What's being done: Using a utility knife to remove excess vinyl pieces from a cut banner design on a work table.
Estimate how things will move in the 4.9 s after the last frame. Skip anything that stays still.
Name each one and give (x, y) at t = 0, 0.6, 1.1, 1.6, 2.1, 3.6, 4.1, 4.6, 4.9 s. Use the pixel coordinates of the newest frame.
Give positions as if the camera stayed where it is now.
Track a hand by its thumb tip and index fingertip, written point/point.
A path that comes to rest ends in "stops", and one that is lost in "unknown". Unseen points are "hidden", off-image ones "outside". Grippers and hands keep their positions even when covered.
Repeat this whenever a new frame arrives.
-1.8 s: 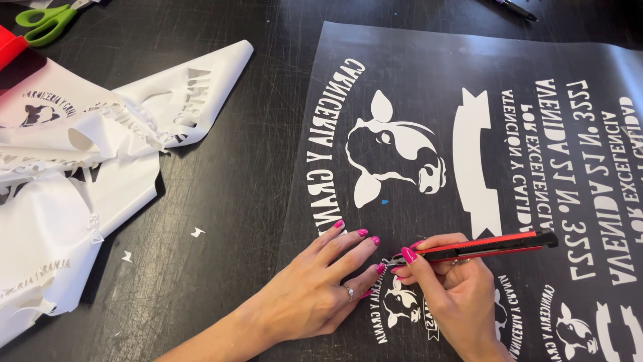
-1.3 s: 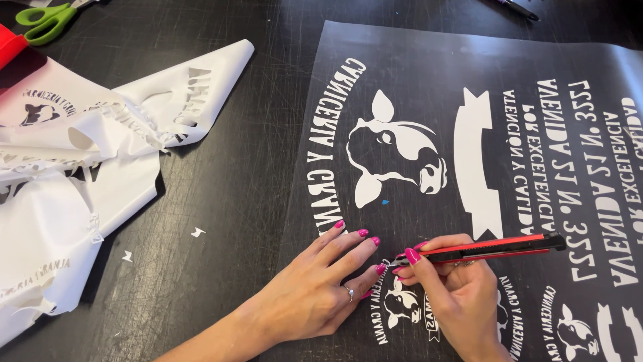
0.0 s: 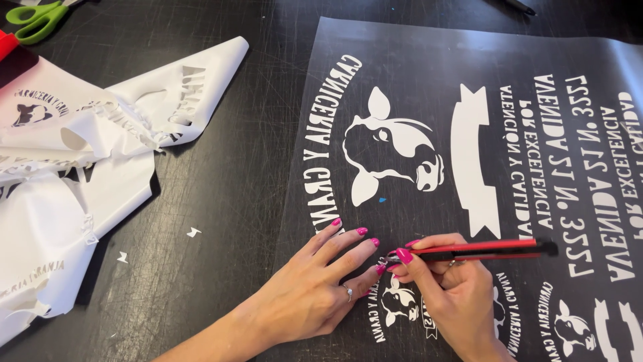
red and black utility knife: (474, 251) (475, 250) (474, 249) (473, 251) (475, 250) (456, 323) (471, 249) stops
left hand: (364, 290)/(380, 271) (363, 291)/(378, 270) (363, 291)/(378, 270) (362, 293)/(379, 271) (363, 293)/(380, 271) (364, 276)/(359, 270) (355, 277)/(357, 265) (355, 286)/(366, 269) (355, 287)/(365, 268)
right hand: (406, 254)/(411, 254) (409, 254)/(414, 253) (409, 254)/(412, 254) (407, 256)/(408, 262) (408, 254)/(409, 260) (383, 293)/(391, 289) (407, 255)/(410, 252) (408, 253)/(410, 256) (410, 252)/(404, 276)

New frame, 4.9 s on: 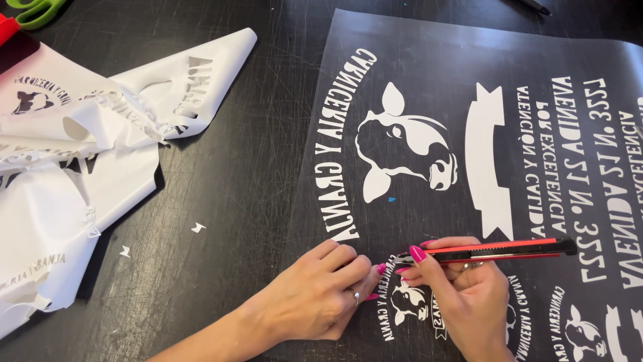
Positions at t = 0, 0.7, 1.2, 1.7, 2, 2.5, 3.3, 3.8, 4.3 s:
right hand: (421, 254)/(414, 279) (417, 257)/(421, 255) (419, 256)/(424, 256) (416, 257)/(413, 274) (416, 256)/(421, 256) (413, 256)/(412, 273) (417, 259)/(407, 278) (417, 260)/(405, 271) (426, 257)/(419, 266)

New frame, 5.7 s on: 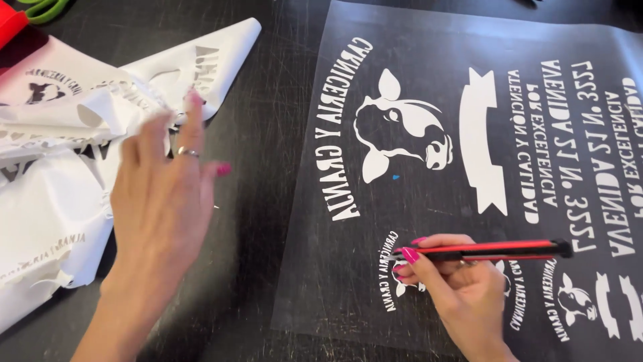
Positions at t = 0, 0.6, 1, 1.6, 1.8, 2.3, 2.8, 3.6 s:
red and black utility knife: (480, 252) (477, 234) (474, 234) (474, 237) (474, 243) stops
left hand: (211, 166)/(194, 96) (365, 269)/(369, 246) (365, 271)/(371, 248) stops
right hand: (412, 257)/(416, 249) (407, 237)/(413, 238) (406, 237)/(413, 238) (408, 241)/(401, 254) (409, 242)/(414, 240) (410, 242)/(413, 242) (405, 243)/(409, 248) (406, 243)/(407, 251)

